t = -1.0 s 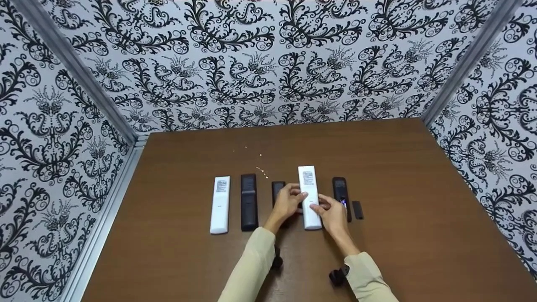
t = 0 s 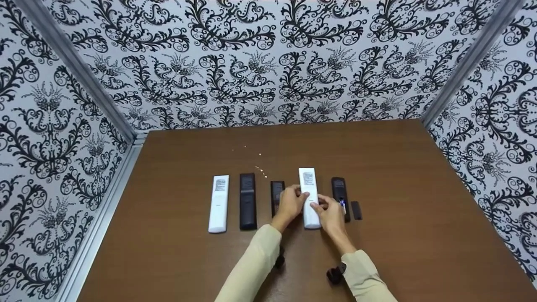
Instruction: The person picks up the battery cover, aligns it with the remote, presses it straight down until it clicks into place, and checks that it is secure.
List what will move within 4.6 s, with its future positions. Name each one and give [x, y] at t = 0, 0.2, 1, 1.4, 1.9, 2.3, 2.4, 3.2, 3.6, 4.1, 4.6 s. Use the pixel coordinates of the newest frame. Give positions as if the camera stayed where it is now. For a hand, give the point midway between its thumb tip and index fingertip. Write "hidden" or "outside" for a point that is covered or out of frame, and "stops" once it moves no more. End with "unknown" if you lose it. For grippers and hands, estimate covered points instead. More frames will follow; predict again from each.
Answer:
black battery cover: [357, 210] [357, 210] [357, 210] [357, 210] [356, 209] [359, 209] [361, 208] [359, 209] [348, 211] stops
left hand: [309, 193] [309, 194] [330, 194] [342, 199] [341, 200] [341, 195] stops
right hand: [316, 202] [316, 202] [346, 205] [358, 215] [357, 220] [358, 218] [359, 217] [356, 208] [350, 208] stops

